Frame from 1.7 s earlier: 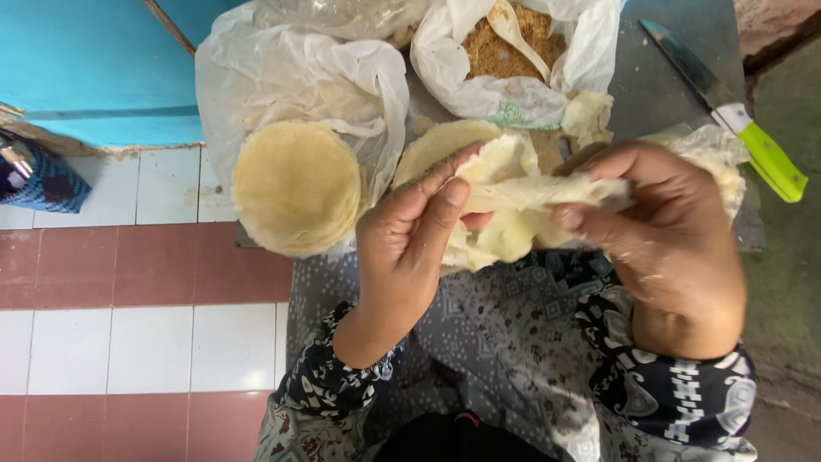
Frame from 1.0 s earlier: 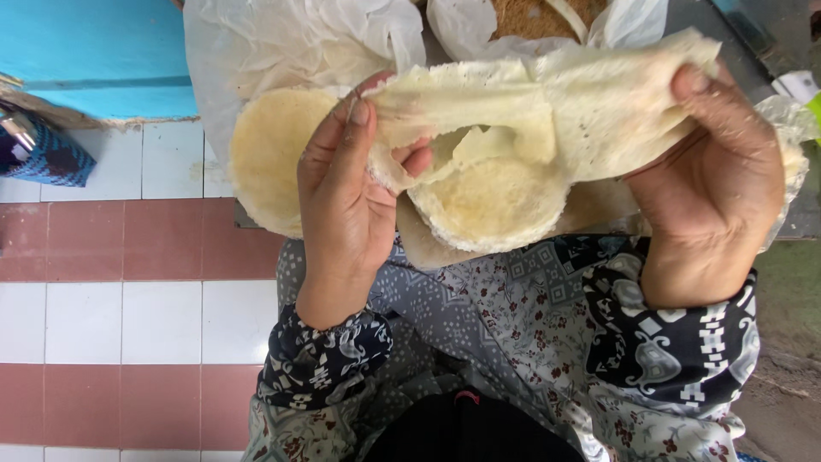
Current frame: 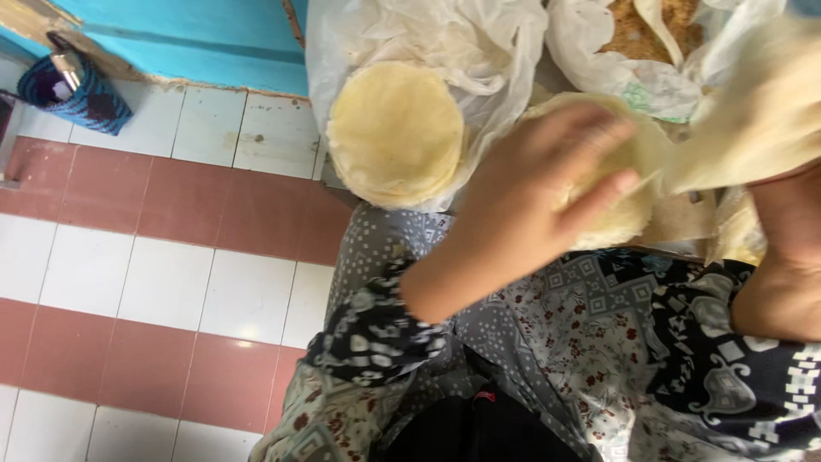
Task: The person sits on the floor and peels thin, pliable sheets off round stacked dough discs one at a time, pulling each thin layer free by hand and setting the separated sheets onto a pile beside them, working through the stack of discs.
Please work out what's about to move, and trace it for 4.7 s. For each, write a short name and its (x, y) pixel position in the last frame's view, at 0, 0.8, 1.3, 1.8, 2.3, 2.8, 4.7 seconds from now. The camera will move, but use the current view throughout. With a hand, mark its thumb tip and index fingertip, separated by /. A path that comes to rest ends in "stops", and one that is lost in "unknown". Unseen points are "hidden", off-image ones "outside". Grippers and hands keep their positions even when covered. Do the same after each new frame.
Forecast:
thin round dough sheet: (757, 115) (388, 117) (400, 129) stops
torn thin dough sheet: (622, 173) (588, 145) (588, 145) (609, 179) (592, 141) (452, 14) (471, 84)
left hand: (633, 189)/(624, 121) (390, 152)/(399, 144) (368, 204)/(380, 185) (580, 159)/(617, 109) (531, 105)/(528, 104) (398, 4)/outside unknown
right hand: (799, 99)/(786, 78) (450, 160)/(441, 154) (540, 188)/(535, 176) (663, 157)/(672, 155) (662, 83)/(662, 62) outside (501, 74)/(483, 66)

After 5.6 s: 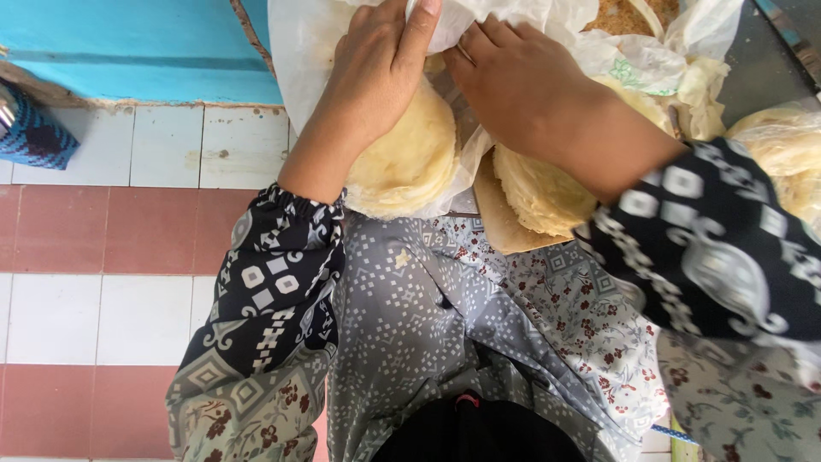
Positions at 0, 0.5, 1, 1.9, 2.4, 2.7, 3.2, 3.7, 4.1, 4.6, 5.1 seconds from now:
thin round dough sheet: (552, 180) (552, 180) (552, 180) (552, 180) (552, 180) (570, 144) (581, 143) (570, 130) (563, 139) (541, 113) (640, 124)
translucent white plastic bag: (443, 26) (376, 23) (408, 36) stops
left hand: (434, 18)/(428, 38) (437, 49)/(435, 36) (503, 227)/(528, 190) (491, 234)/(513, 209) (492, 234)/(533, 213) (497, 236)/(530, 212) (502, 235)/(529, 203) (494, 228)/(534, 196) (518, 221)/(534, 182) (518, 224)/(523, 178) (520, 222)/(525, 174)
right hand: (488, 90)/(461, 59) (571, 221)/(571, 200) (573, 184)/(567, 180) (546, 211)/(549, 195) (555, 214)/(562, 203) (569, 167)/(577, 156) (552, 204)/(557, 187) (642, 85)/(624, 94) (594, 103)/(583, 101) (540, 127)/(558, 116) (725, 121)/(728, 123)

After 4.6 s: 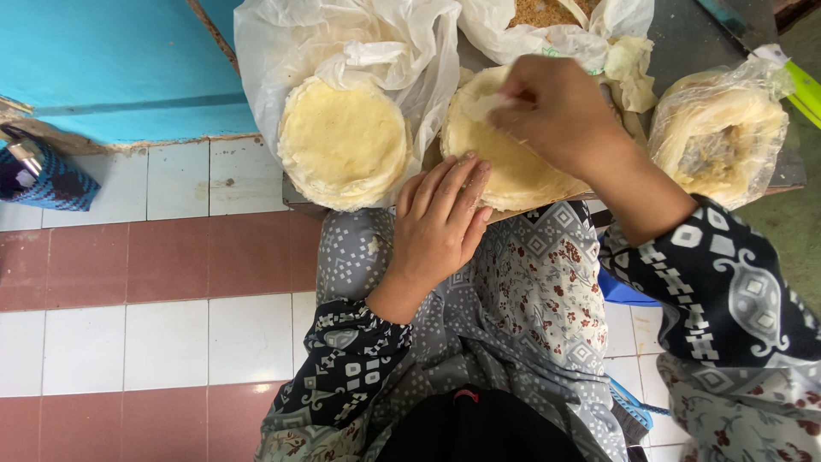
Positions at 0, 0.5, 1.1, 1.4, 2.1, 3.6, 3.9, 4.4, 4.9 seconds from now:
thin round dough sheet: (494, 103) (587, 102) (574, 123) (357, 93) (355, 128) (341, 137) stops
thin round dough sheet: (513, 164) (513, 164) (513, 164) (513, 164) (513, 164) (558, 58) (655, 37) (523, 123) (525, 125)
left hand: (487, 208)/(483, 163) (490, 207)/(485, 160) (477, 186)/(458, 100) (335, 90)/(341, 75) (339, 179)/(344, 167) (482, 223)/(484, 189) (475, 186)/(475, 149) (445, 171)/(465, 147) (471, 163)/(466, 148)
right hand: (499, 117)/(514, 105) (667, 90)/(671, 92) (626, 94)/(620, 59) (412, 54)/(399, 26) (413, 167)/(399, 165) (622, 17)/(619, 16) (670, 6)/outside (509, 199)/(511, 153) (554, 113)/(555, 113)

